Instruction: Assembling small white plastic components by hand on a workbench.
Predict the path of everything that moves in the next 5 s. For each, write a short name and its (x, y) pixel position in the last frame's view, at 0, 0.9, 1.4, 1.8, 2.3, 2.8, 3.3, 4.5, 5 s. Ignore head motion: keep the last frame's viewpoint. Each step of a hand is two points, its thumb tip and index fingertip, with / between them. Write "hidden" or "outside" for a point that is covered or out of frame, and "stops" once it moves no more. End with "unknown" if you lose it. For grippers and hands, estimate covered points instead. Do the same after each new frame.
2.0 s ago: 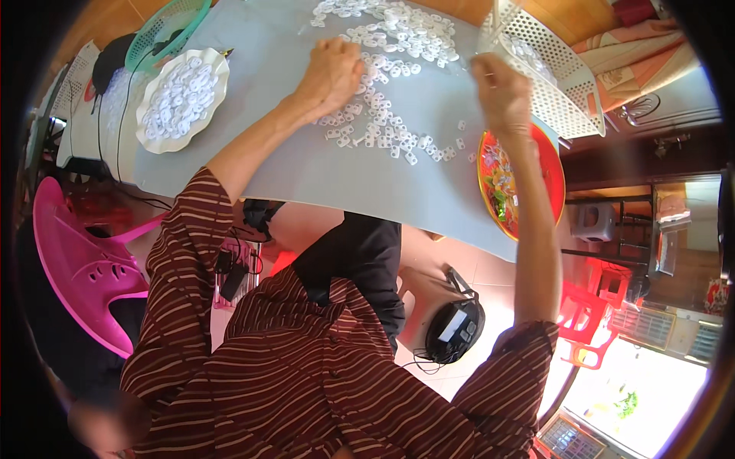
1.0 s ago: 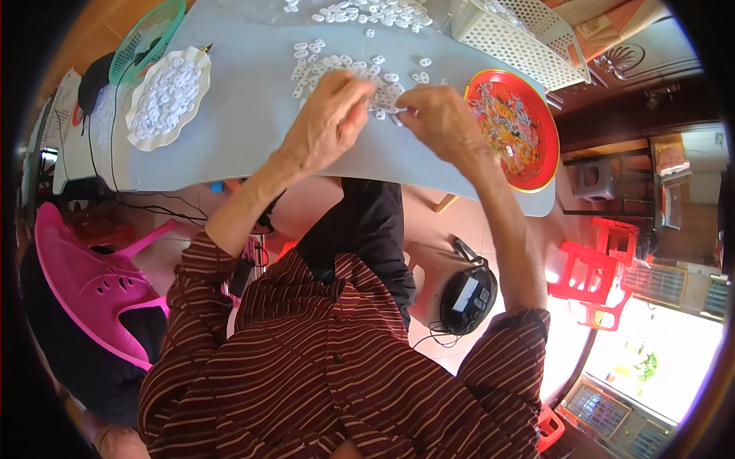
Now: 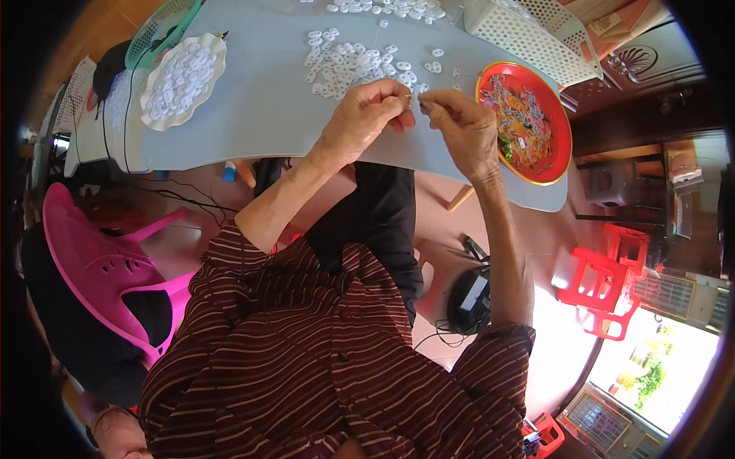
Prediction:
small white plastic plate with holes: (412, 98) (413, 113) (414, 114) (406, 106) (409, 104) (412, 109) (415, 113) (422, 114) (439, 110)
small thin elastic band: hidden hidden hidden (463, 87) (423, 107) (421, 111) (422, 114) (423, 113) hidden
left hand: (403, 101)/(411, 106) (409, 113)/(410, 120) (410, 117)/(411, 122) (407, 108)/(409, 116) (406, 109)/(407, 116) (407, 114)/(407, 120) (411, 119)/(409, 127) (414, 121)/(414, 125) (422, 92)/(422, 92)
right hand: (426, 108)/(423, 101) (488, 87)/(486, 81) (485, 85)/(487, 85) (468, 93)/(467, 86) (429, 106)/(432, 97) (428, 109)/(432, 97) (428, 114)/(430, 105) (428, 110)/(424, 116) (437, 109)/(435, 111)

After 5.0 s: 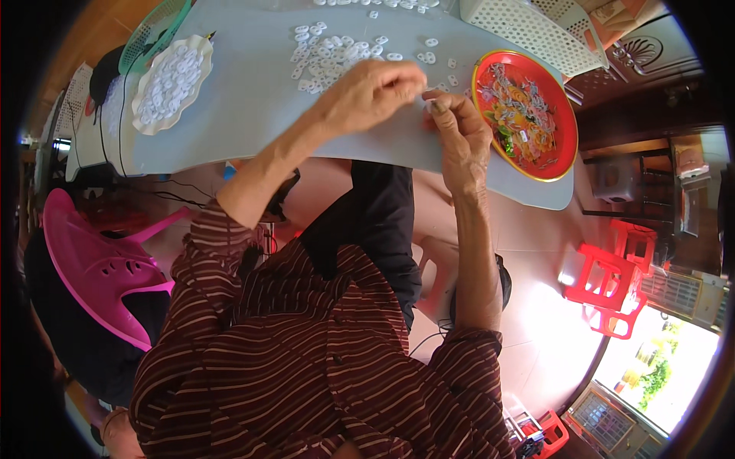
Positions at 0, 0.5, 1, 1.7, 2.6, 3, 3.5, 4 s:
small white plastic plate with holes: (434, 102) (424, 105) (422, 101) (427, 98) (444, 97) (449, 97) (431, 96) (429, 96)
white oval plastic cap: hidden hidden hidden (433, 64) (434, 94) (430, 90) (431, 82) (432, 81)
left hand: (416, 84)/(416, 84) (420, 55)/(414, 55) (419, 66)/(414, 63) (431, 70)/(430, 62) (428, 89)/(420, 89) (423, 86)/(419, 87) (435, 72)/(433, 71) (435, 71)/(432, 71)
right hand: (433, 101)/(430, 104) (426, 104)/(424, 107) (423, 105)/(420, 104) (431, 101)/(428, 100) (456, 95)/(445, 93) (463, 97)/(453, 93) (439, 97)/(439, 93) (437, 98)/(440, 91)

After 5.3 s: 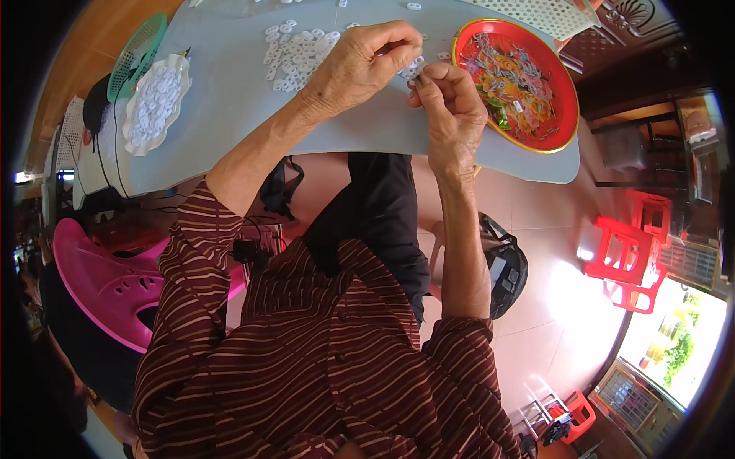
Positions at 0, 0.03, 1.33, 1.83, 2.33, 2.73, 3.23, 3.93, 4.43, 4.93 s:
small white plastic plate with holes: (415, 79) (414, 79) (409, 80) (398, 92) (398, 97) (457, 33) hidden hidden hidden hidden
white oval plastic cap: (417, 61) (417, 61) (412, 72) (399, 89) (398, 95) (457, 30) hidden hidden hidden hidden
small white plastic plate with holes: hidden hidden hidden hidden hidden hidden hidden (406, 42) (383, 61) (375, 81)
left hand: (415, 51)/(414, 50) (416, 51)/(415, 49) (407, 63)/(398, 74) (391, 78)/(386, 86) (395, 84)/(387, 95) (381, 78)/(378, 102) (383, 86)/(380, 114) (381, 68)/(384, 81) (371, 62)/(374, 72) (365, 71)/(377, 91)
right hand: (422, 80)/(425, 73) (422, 80)/(425, 73) (399, 89)/(417, 62) (386, 101)/(398, 87) (393, 103)/(401, 95) (458, 40)/(457, 39) (451, 18)/(447, 14) (418, 41)/(416, 39) (399, 57)/(392, 59) (386, 80)/(383, 71)

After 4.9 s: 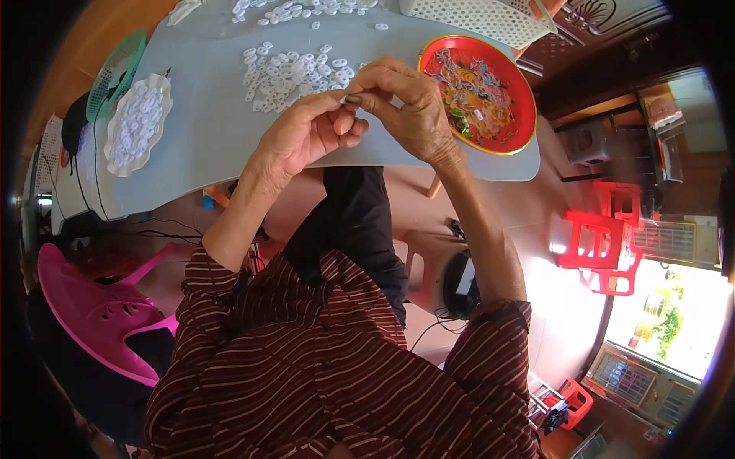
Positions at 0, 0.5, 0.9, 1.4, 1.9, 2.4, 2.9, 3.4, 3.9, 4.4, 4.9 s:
small white plastic plate with holes: (346, 100) (358, 102) (358, 104) (359, 106) (359, 107) (361, 108) stops
left hand: (336, 91)/(348, 109) (348, 95)/(359, 99) (352, 94)/(360, 103) (351, 100)/(358, 107) (353, 99)/(361, 107) (355, 101)/(361, 110) (355, 101)/(361, 113) (357, 101)/(361, 113) (355, 105)/(360, 110) stops
right hand: (355, 99)/(352, 91) (440, 67)/(438, 62) (442, 71)/(442, 66) (456, 70)/(447, 69) (447, 72)/(443, 69) (457, 69)/(454, 67) (441, 81)/(442, 78) (439, 77)/(444, 72) (385, 107)/(379, 102) (380, 101)/(381, 87) (378, 104)/(380, 89)

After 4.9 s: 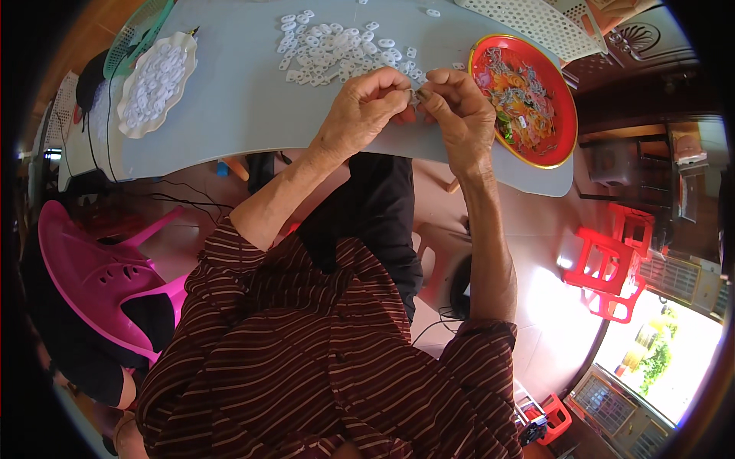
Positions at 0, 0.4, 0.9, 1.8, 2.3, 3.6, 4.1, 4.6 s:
small white plastic plate with holes: (412, 96) (416, 98) (422, 97) (416, 92) (427, 97) (432, 90) stops
white oval plastic cap: hidden hidden hidden hidden hidden (392, 53) (424, 89) (424, 76)
left hand: (405, 96)/(408, 102) (410, 100)/(411, 102) (414, 101)/(418, 100) (409, 94)/(412, 97) (379, 52)/(387, 42) (394, 70)/(397, 61) (408, 95)/(413, 92) (415, 77)/(417, 89)
right hand: (425, 94)/(429, 78) (425, 96)/(423, 98) (425, 93)/(426, 100) (422, 95)/(421, 94) (430, 101)/(428, 97) (435, 95)/(432, 93) (444, 90)/(437, 89) (442, 94)/(439, 91)

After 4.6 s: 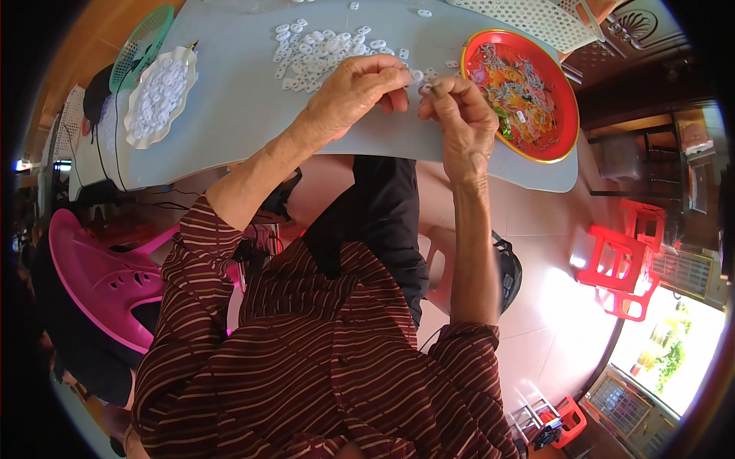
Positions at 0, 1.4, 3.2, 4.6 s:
small white plastic plate with holes: (427, 88) (410, 96) (417, 102) hidden
white oval plastic cap: (416, 76) (412, 90) (415, 100) hidden
left hand: (406, 77)/(410, 90) (394, 99)/(398, 92) (406, 90)/(395, 102) (390, 96)/(383, 115)
right hand: (435, 92)/(433, 89) (396, 107)/(411, 83) (411, 111)/(415, 93) (411, 57)/(414, 54)

